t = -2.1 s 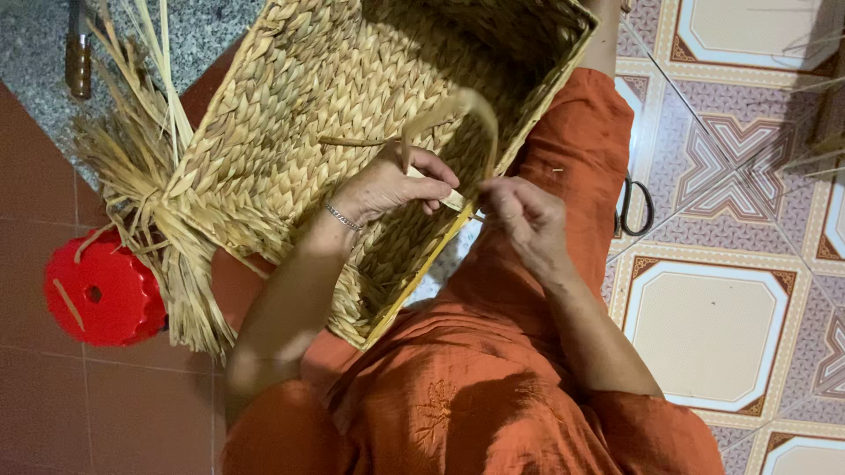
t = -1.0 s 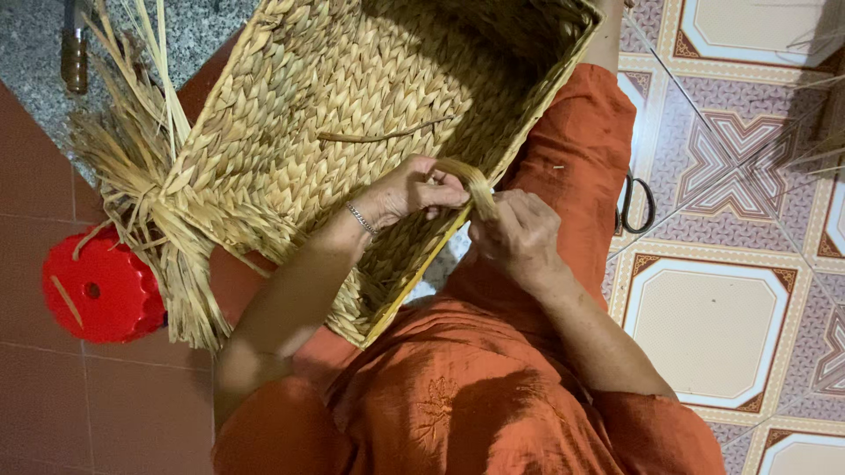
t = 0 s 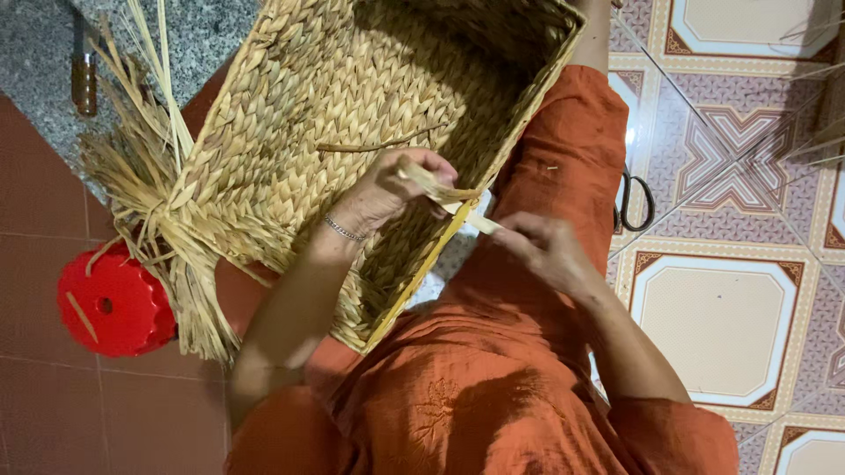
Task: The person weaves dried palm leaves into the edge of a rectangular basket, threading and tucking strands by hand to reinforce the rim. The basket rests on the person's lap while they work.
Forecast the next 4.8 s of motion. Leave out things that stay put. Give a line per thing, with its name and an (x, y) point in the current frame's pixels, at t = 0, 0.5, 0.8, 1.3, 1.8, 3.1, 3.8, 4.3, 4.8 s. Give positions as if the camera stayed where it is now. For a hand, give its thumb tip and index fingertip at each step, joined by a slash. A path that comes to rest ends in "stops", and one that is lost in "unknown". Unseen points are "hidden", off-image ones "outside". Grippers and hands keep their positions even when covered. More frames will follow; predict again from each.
dried palm leaf strand: (442, 195) (551, 260) (536, 245) (519, 236) (555, 252) (341, 86) (353, 108) (420, 145) (447, 139)
left hand: (440, 180)/(449, 174) (463, 208)/(469, 187) (464, 223)/(463, 185) (450, 215)/(459, 182) (465, 210)/(462, 200) (296, 38)/(291, 27) (239, 36)/(250, 37) (448, 188)/(446, 176) (459, 194)/(457, 189)
right hand: (501, 242)/(497, 239) (627, 320)/(635, 314) (579, 257)/(582, 227) (526, 248)/(549, 255) (563, 256)/(562, 271) (475, 191)/(471, 179) (471, 203)/(489, 187) stops

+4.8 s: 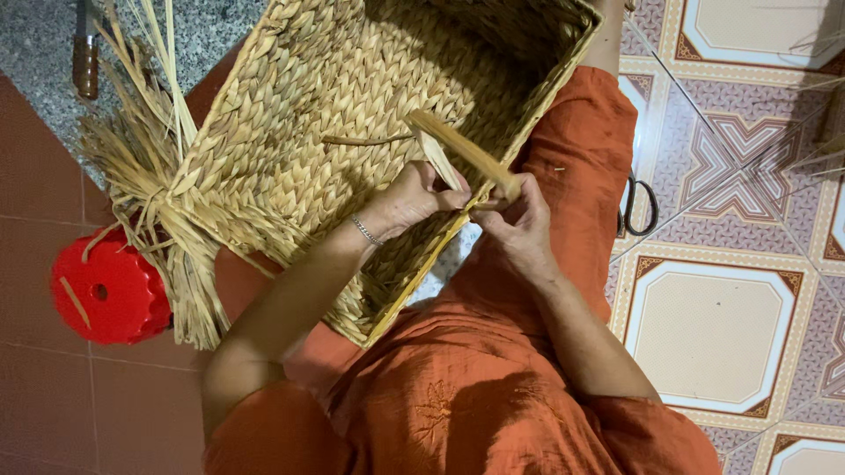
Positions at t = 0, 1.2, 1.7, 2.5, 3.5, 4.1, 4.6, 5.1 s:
dried palm leaf strand: (456, 142) (461, 136) (469, 138) (537, 246) (571, 287) (479, 266) (458, 241) (301, 137)
left hand: (465, 199)/(463, 194) (459, 201)/(463, 180) (462, 199)/(469, 181) (466, 210)/(470, 196) (479, 216)/(468, 216) (472, 252)/(476, 205) (412, 184)/(435, 194) (274, 113)/(285, 106)
right hand: (482, 212)/(501, 197) (473, 214)/(482, 203) (469, 219)/(482, 209) (629, 294)/(630, 298) (485, 251)/(510, 258) (467, 307)/(485, 310) (476, 210)/(471, 190) (474, 210)/(472, 187)

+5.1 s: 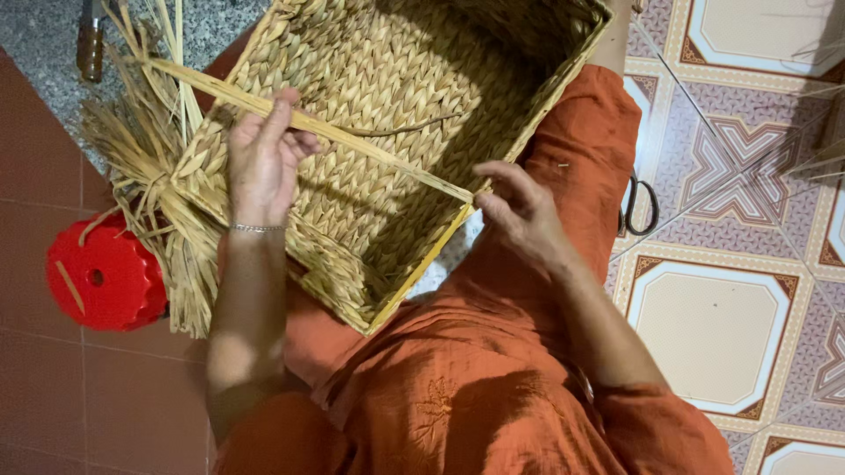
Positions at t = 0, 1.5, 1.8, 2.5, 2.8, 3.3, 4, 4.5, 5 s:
dried palm leaf strand: (310, 124) (416, 182) (433, 190) (445, 188) (440, 193) (542, 251) (486, 218) (521, 288) (474, 287)
left hand: (284, 99)/(295, 92) (444, 193)/(440, 185) (454, 203)/(457, 191) (461, 202)/(463, 193) (466, 197)/(464, 198) (465, 211)/(471, 195) (468, 222)/(462, 210) (460, 217)/(453, 223) (482, 213)/(464, 212)
right hand: (482, 203)/(480, 179) (472, 209)/(487, 202) (467, 215)/(484, 203) (464, 223)/(478, 208) (469, 222)/(481, 216) (634, 300)/(636, 301) (495, 232)/(497, 231) (478, 255)/(500, 273) (488, 291)/(482, 300)

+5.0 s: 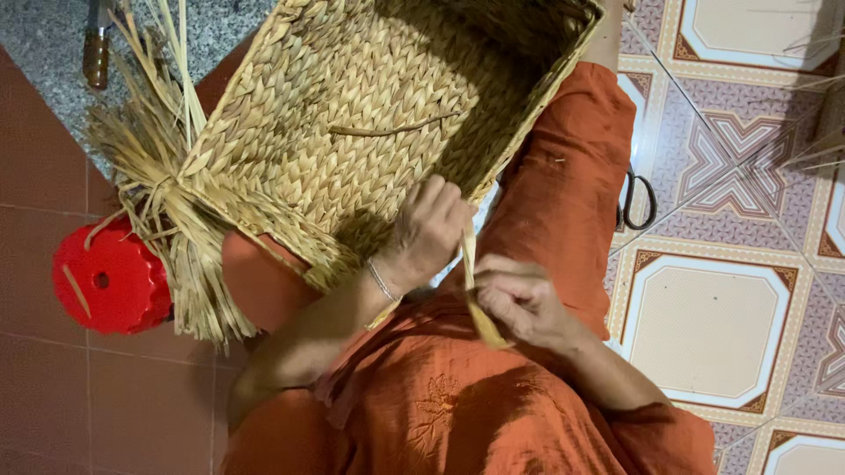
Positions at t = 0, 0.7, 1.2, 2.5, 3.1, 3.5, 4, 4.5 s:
dried palm leaf strand: (471, 284) (352, 128) (341, 105) (430, 198) (439, 184) (440, 192) (469, 219) (529, 269)
left hand: (478, 211)/(460, 210) (327, 99)/(340, 104) (304, 65)/(218, 4) (458, 201)/(453, 192) (449, 207)/(454, 196) (460, 210)/(460, 199) (452, 213)/(457, 196) (461, 210)/(463, 204)
right hand: (485, 288)/(480, 297) (478, 210)/(487, 200) (468, 208)/(486, 206) (472, 213)/(487, 210) (469, 221)/(482, 212) (466, 225)/(474, 217) (531, 250)/(535, 252) (600, 335)/(605, 328)

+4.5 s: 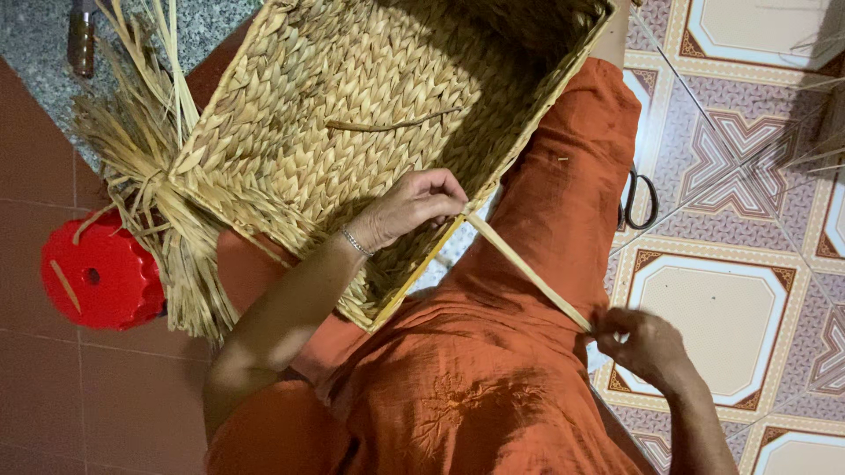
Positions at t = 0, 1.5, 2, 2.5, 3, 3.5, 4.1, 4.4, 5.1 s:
rectangular woven basket: (388, 121) (389, 73) (388, 75) (395, 83) (391, 81) (386, 86) stops
dried palm leaf strand: (528, 272) (490, 248) (517, 213) (507, 185) (515, 189) (355, 102) (369, 103) (375, 110) (432, 105)
left hand: (462, 213)/(464, 206) (474, 196)/(479, 172) (494, 145)/(495, 130) (490, 161)/(480, 160) (487, 161)/(485, 154) (437, 124)/(449, 137) (339, 78)/(291, 17) (318, 94)/(312, 89) (454, 146)/(453, 135)
right hand: (598, 339)/(604, 332) (487, 180)/(463, 180) (524, 137)/(489, 151) (515, 207)/(520, 228) (528, 223)/(528, 235) (489, 146)/(484, 129) (490, 161)/(511, 137) (488, 160)/(505, 148) (485, 161)/(499, 154)

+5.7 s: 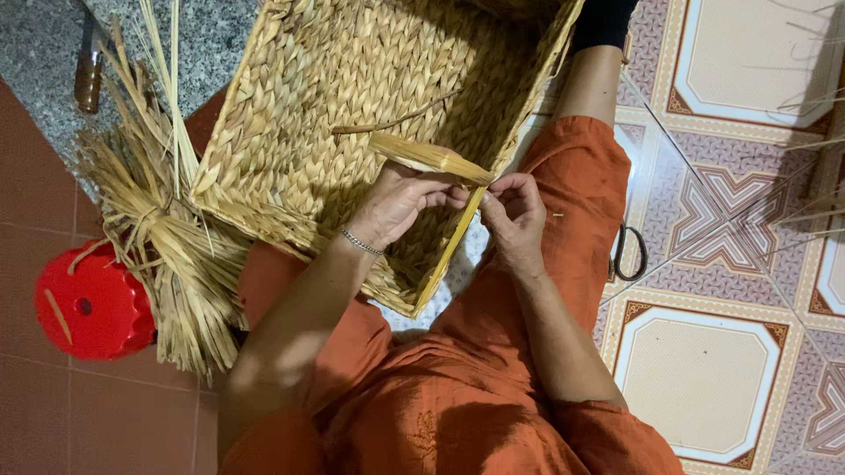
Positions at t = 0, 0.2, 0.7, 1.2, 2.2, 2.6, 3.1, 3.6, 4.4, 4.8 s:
dried palm leaf strand: (422, 154) (419, 166) (422, 181) (446, 158) (513, 223) (548, 250) (501, 215) (541, 288) (424, 165) (384, 132)
left hand: (450, 177)/(459, 167) (459, 188)/(461, 172) (467, 198)/(472, 183) (478, 195)/(473, 185) (481, 200)/(485, 187) (481, 206)/(480, 186) (486, 211)/(474, 212) (485, 208)/(477, 211) (452, 175)/(457, 188) (380, 119)/(309, 69)
right hand: (486, 196)/(497, 189) (485, 195)/(496, 188) (484, 199)/(499, 190) (486, 201)/(492, 185) (571, 252)/(570, 251) (622, 305)/(632, 283) (514, 223)/(523, 229) (521, 247)/(524, 264) (493, 197)/(485, 168) (482, 209)/(489, 167)

